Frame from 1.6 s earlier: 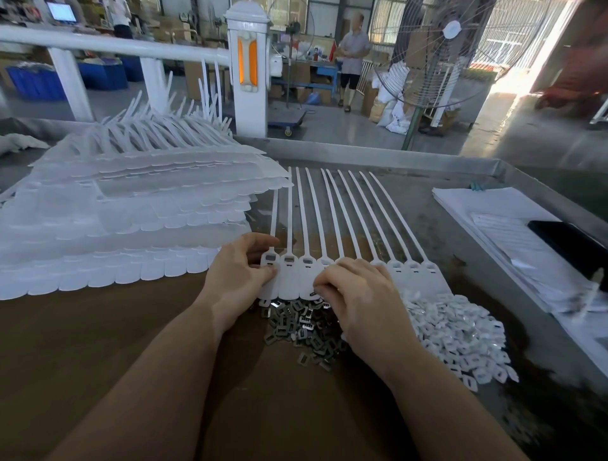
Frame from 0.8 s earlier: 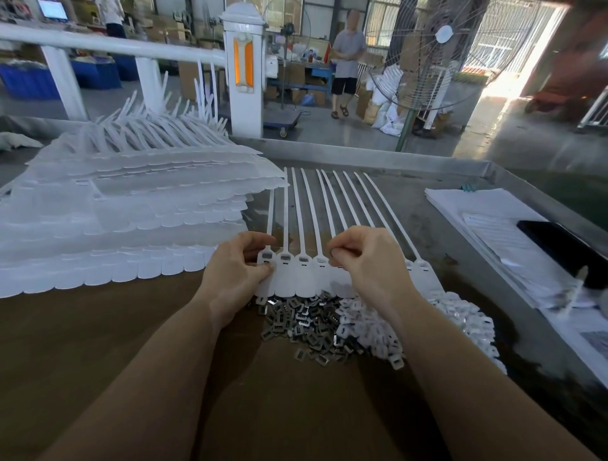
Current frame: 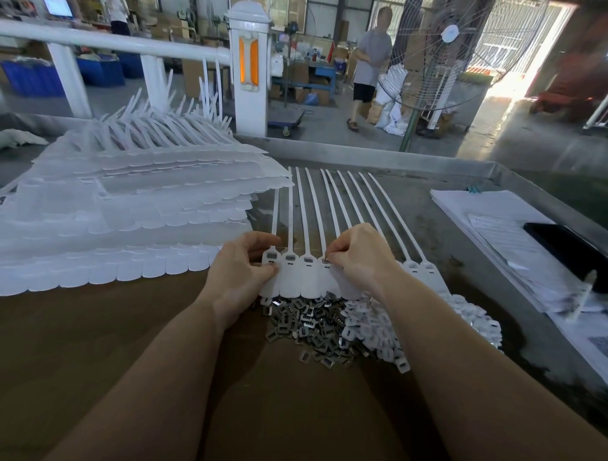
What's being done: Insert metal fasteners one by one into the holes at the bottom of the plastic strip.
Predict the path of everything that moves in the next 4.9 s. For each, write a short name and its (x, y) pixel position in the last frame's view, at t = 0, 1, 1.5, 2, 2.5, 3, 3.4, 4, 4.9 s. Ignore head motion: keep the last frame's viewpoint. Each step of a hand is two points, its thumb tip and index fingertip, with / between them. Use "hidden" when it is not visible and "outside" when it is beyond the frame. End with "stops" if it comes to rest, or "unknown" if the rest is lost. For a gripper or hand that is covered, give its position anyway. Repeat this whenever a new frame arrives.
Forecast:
white plastic strip of ten seal ties: (333, 262) (332, 258) (335, 259) (345, 267) (344, 268) (343, 269) (343, 269) (345, 260) (348, 261)
small metal fastener: hidden hidden (330, 289) (348, 259) (346, 260) (342, 263) stops
right hand: (333, 253)/(324, 260) (325, 277)/(316, 272) (325, 286)/(322, 282) (351, 259)/(345, 257) (352, 252)/(343, 257) (356, 259)/(342, 261) (363, 257)/(347, 262) (355, 283)/(323, 273) (337, 281)/(325, 282)

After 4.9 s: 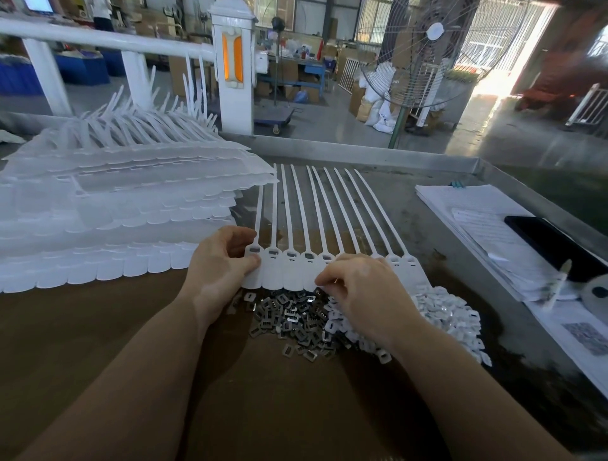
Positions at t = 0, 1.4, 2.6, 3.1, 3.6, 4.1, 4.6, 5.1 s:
small metal fastener: (319, 284) (345, 255) hidden hidden hidden hidden hidden (337, 258)
small metal fastener: hidden hidden hidden hidden (313, 294) (335, 261) (339, 262) (362, 249)
right hand: (320, 274)/(308, 275) (359, 248)/(350, 255) (324, 268)/(317, 266) (302, 291)/(307, 288) (306, 287)/(312, 289) (333, 260)/(332, 262) (340, 257)/(335, 250) (364, 246)/(358, 248)

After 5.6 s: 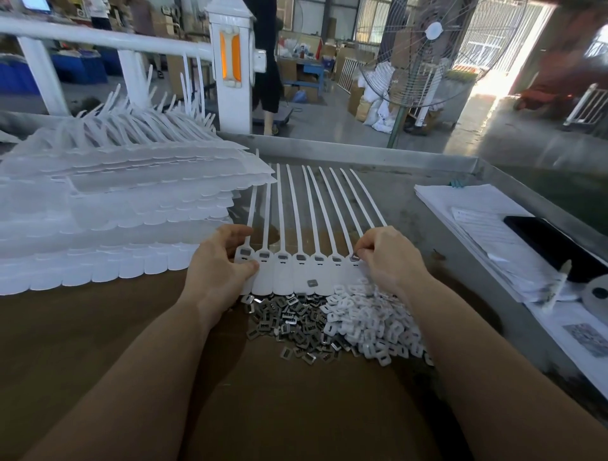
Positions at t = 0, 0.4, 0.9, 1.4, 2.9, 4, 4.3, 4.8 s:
white plastic strip of ten seal ties: (328, 262) (327, 261) (322, 254) (319, 250) (321, 252) (327, 260) stops
small metal fastener: (312, 282) (312, 282) (311, 283) (309, 282) (311, 292) (352, 247) (373, 240) (370, 254)
right hand: (363, 250)/(352, 255) (366, 249)/(353, 252) (315, 272)/(305, 275) (310, 273)/(304, 276) (305, 286)/(310, 281) (358, 244)/(347, 239) (375, 244)/(372, 242) (376, 252)/(366, 256)

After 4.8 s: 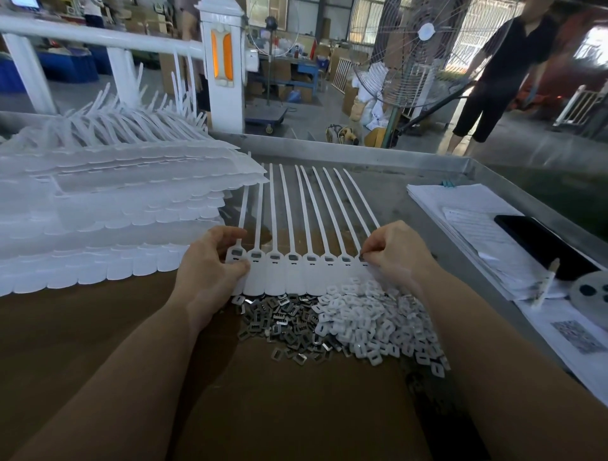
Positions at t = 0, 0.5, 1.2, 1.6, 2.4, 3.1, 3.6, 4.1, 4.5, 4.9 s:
small metal fastener: hidden hidden hidden hidden (291, 293) (291, 295) (311, 275) (316, 269) (368, 245) (376, 254)
right hand: (368, 253)/(359, 257) (374, 244)/(359, 245) (298, 284)/(288, 280) (283, 300)/(278, 298) (293, 290)/(286, 287) (292, 289)/(293, 292) (309, 275)/(309, 273) (321, 265)/(310, 259) (372, 245)/(364, 241) (381, 252)/(375, 251)

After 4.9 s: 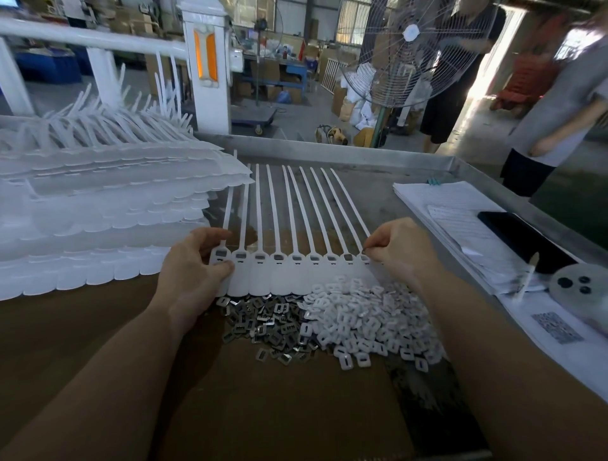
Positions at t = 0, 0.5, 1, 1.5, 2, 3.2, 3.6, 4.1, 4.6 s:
small metal fastener: hidden hidden hidden hidden hidden hidden (275, 307) (285, 291) (356, 248)
left hand: (232, 260)/(231, 228) (234, 260)/(234, 229) (234, 259)/(233, 228) (233, 260)/(232, 229) (235, 259)/(232, 228) (236, 257)/(239, 231) (239, 258)/(246, 236) stops
right hand: (369, 249)/(362, 249) (373, 249)/(362, 254) (375, 266)/(346, 250) (371, 255)/(345, 253) (371, 255)/(345, 249) (303, 272)/(292, 270) (267, 300)/(267, 291) (284, 281)/(280, 284) (371, 247)/(354, 243)

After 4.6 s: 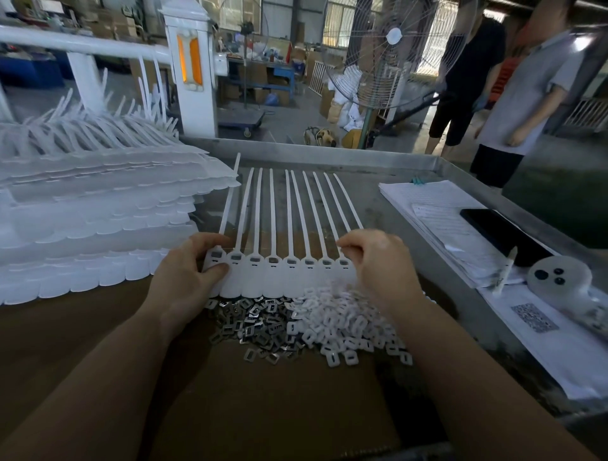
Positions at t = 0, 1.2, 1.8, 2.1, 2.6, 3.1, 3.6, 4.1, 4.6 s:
small metal fastener: (340, 248) (378, 260) (377, 263) (379, 264) hidden hidden hidden hidden hidden
right hand: (354, 246)/(338, 243) (386, 253)/(379, 252) (395, 262)/(380, 260) (395, 264)/(378, 256) (329, 252)/(307, 243) (312, 256)/(299, 255) (313, 261)/(299, 258) stops

